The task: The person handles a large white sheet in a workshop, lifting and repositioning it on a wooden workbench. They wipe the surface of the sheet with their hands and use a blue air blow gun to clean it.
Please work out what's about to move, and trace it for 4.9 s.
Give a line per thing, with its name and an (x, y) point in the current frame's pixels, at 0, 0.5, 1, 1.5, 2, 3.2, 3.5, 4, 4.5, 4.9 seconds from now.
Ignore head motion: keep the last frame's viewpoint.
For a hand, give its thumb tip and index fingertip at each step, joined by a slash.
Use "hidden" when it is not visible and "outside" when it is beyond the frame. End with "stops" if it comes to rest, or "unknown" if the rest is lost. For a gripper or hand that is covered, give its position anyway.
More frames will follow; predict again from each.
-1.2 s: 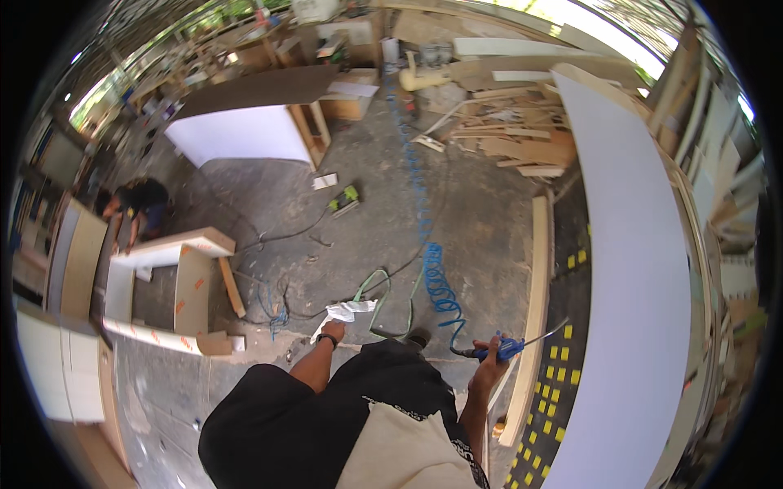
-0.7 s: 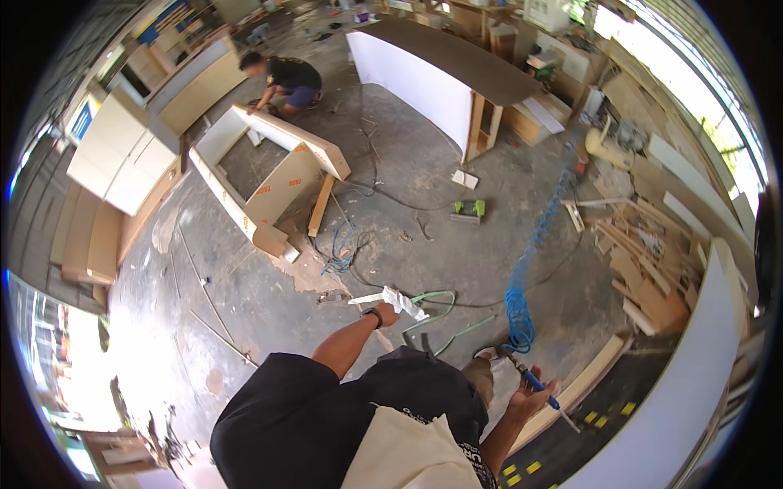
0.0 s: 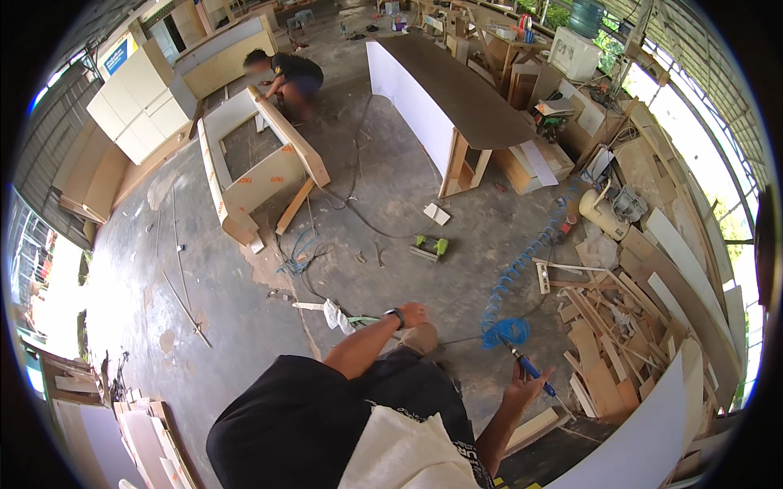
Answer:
blue air blow gun: (530, 369) (547, 315) (559, 259) (578, 222) (515, 257) (460, 269) (460, 269) (460, 269) hidden hidden
blue coiled air hose: (502, 325) (519, 267) (530, 215) (561, 195) (542, 223) (518, 248) (518, 248) (518, 248) hidden hidden
left hand: (421, 321)/(419, 317) (402, 307)/(394, 306) (446, 232)/(437, 236) (455, 245)/(448, 249) (463, 247)/(456, 255) (465, 278)/(459, 284) (453, 292)/(447, 297) (419, 375)/(419, 382) (370, 362)/(371, 368) (280, 386)/(285, 386)
right hand: (552, 366)/(538, 365) (569, 294)/(556, 299) (578, 237)/(569, 239) (595, 201)/(587, 209) (544, 235)/(536, 235) (526, 234)/(525, 237) (512, 242)/(510, 245) (474, 273)/(475, 274) (390, 267)/(392, 269) (297, 266)/(301, 269)

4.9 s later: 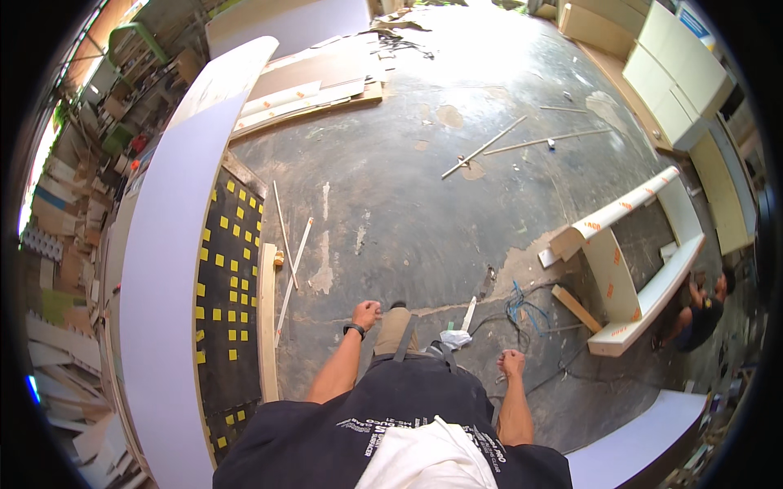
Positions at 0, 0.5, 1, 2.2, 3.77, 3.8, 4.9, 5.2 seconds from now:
left hand: (379, 304)/(379, 306) (371, 223)/(365, 226) (452, 133)/(449, 138) (597, 102)/(594, 106) (683, 149)/(680, 150) (683, 148)/(680, 149) (735, 227)/(732, 226) (731, 235)/(729, 233)
right hand: (506, 351)/(501, 354) (501, 275)/(497, 278) (513, 258)/(512, 262) (595, 164)/(593, 169) (682, 188)/(680, 187) (686, 189)/(683, 188) (710, 224)/(708, 224) (733, 269)/(732, 268)

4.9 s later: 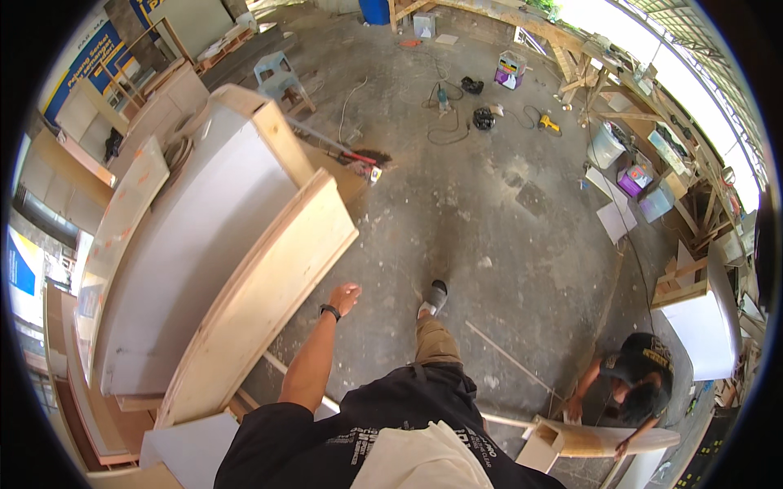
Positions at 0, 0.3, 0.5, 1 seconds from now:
left hand: (356, 289)/(355, 294) (353, 263)/(351, 271) (360, 252)/(356, 260) (414, 134)/(412, 137)
right hand: (469, 416)/(471, 419) (509, 269)/(504, 273) (522, 194)/(518, 197) (523, 159)/(519, 161)

